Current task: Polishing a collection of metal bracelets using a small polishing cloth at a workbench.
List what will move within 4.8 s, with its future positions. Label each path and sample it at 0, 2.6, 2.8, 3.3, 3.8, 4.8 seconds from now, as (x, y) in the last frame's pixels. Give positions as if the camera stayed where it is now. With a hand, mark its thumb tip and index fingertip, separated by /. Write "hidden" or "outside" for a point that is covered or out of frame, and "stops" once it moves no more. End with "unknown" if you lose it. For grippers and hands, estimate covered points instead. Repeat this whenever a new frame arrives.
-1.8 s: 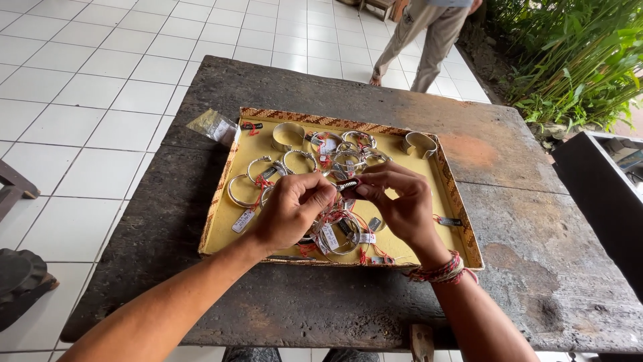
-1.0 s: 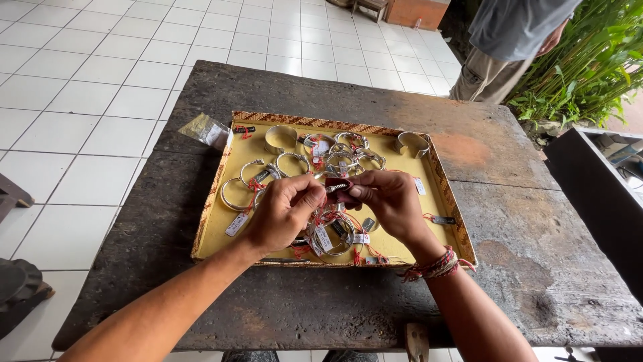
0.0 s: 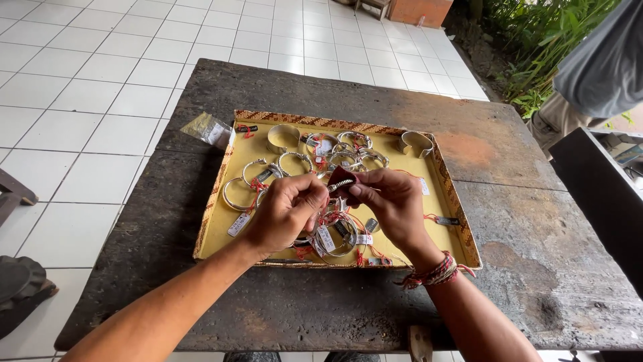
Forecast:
twisted silver bracelet: (334, 188) (325, 197) (327, 193) (342, 176) (332, 182) (333, 190)
maroon polishing cloth: (343, 182) (353, 179) (352, 178) (358, 173) (343, 185) (341, 182)
right hand: (351, 188)/(351, 179) (360, 182)/(361, 175) (359, 179)/(359, 175) (366, 174)/(368, 171) (351, 185)/(341, 174) (352, 184)/(347, 181)

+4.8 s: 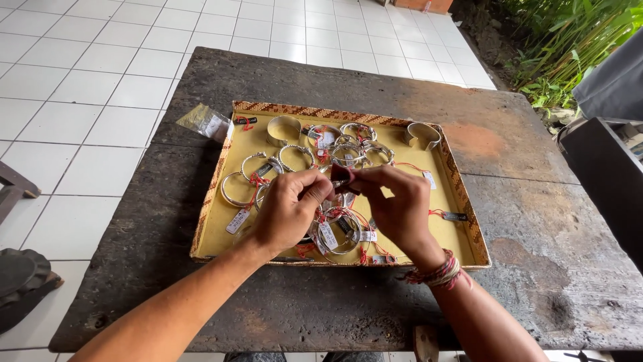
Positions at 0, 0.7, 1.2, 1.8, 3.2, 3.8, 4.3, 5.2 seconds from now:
left hand: (331, 176)/(336, 199) (328, 177)/(336, 200) (344, 192)/(346, 215) (338, 189)/(343, 214) (340, 187)/(342, 215) (336, 185)/(342, 207) (344, 192)/(344, 216) (339, 192)/(343, 214)
right hand: (355, 179)/(349, 176) (356, 177)/(354, 174) (353, 179)/(356, 180) (355, 179)/(358, 180) (351, 181)/(353, 177) (351, 181)/(351, 182) (339, 183)/(346, 179) (350, 182)/(341, 187)

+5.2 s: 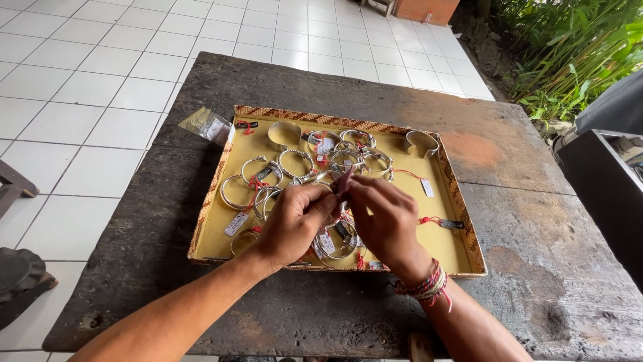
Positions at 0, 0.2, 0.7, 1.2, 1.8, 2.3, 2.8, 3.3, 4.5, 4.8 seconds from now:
maroon polishing cloth: (344, 183) (331, 184) (334, 190) (346, 170) (345, 171) (347, 170) (345, 173) (336, 182) (348, 202) (350, 212)
left hand: (338, 196)/(341, 218) (336, 186)/(341, 211) (346, 187)/(348, 216) (341, 190)/(341, 214) (349, 205)/(349, 221) (346, 201)/(347, 226) (347, 202)/(342, 233) (337, 191)/(339, 225) (335, 191)/(340, 219) (343, 199)/(341, 228)
right hand: (349, 186)/(340, 191) (360, 199)/(334, 180) (347, 187)/(339, 190) (359, 183)/(356, 176) (342, 179)/(347, 182) (342, 181)/(352, 188) (344, 181)/(350, 190) (346, 181)/(341, 181) (344, 200)/(342, 195) (344, 211)/(346, 214)

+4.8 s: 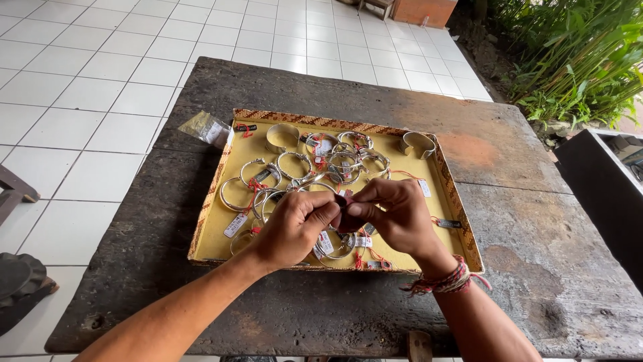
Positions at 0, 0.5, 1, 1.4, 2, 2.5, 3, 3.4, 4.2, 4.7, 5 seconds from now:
maroon polishing cloth: (347, 213) (345, 210) (353, 222) (353, 195) (344, 213) (340, 208) (348, 224) (342, 198) (346, 189) (354, 203) (351, 196)
left hand: (340, 200)/(339, 229) (336, 196)/(334, 230) (337, 196)/(330, 226) (328, 184)/(328, 215) (332, 196)/(330, 223) (332, 192)/(329, 226) (333, 196)/(329, 220) (319, 183)/(321, 209) (332, 195)/(340, 222) (330, 189)/(336, 217) (323, 184)/(330, 213)
right hand: (341, 212)/(344, 215) (341, 203)/(341, 204) (360, 203)/(361, 222) (360, 193)/(353, 188) (346, 203)/(344, 208) (339, 199)/(340, 202) (351, 205)/(348, 225) (351, 196)/(350, 195) (352, 186)/(356, 188) (360, 183)/(352, 205) (360, 194)/(352, 193)

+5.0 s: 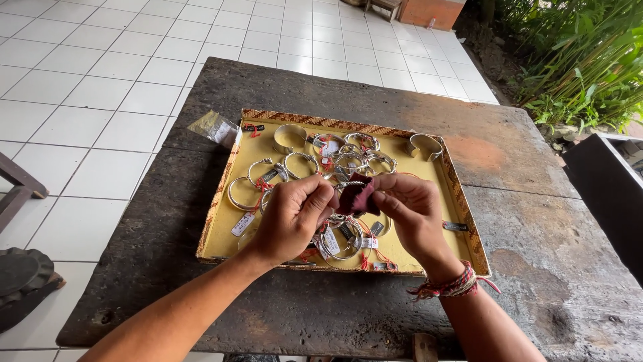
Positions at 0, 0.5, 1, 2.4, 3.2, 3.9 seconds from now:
right hand: (368, 195)/(359, 193) (363, 191)/(364, 195) (357, 196)/(353, 201) (366, 181)/(359, 201) (380, 168)/(368, 190) (355, 185)/(354, 181)

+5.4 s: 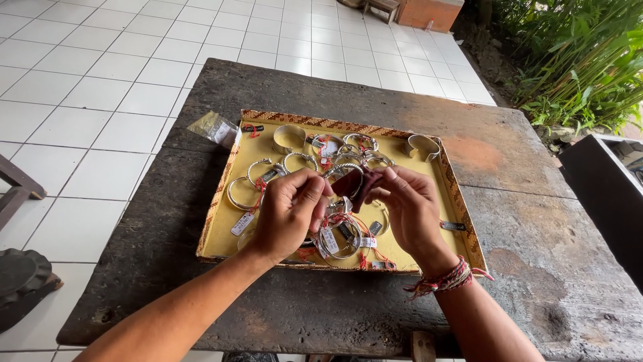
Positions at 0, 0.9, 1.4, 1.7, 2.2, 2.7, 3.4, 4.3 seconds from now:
twisted silver bracelet: (341, 182) (342, 182) (346, 193) (343, 186) (342, 190) (335, 191) (326, 186) (341, 187)
maroon polishing cloth: (358, 186) (360, 175) (348, 189) (351, 189) (352, 180) (348, 186) (341, 186) (350, 168)
left hand: (322, 179)/(332, 198) (330, 185)/(340, 205) (350, 205)/(349, 228) (339, 195)/(343, 218) (338, 194)/(344, 219) (334, 191)/(341, 214) (341, 193)/(340, 222) (337, 193)/(340, 215)
right hand: (381, 169)/(369, 178) (398, 167)/(377, 160) (349, 186)/(347, 187) (344, 194)/(343, 189) (355, 183)/(353, 178) (363, 189)/(355, 176) (357, 183)/(353, 185) (355, 183)/(353, 184)

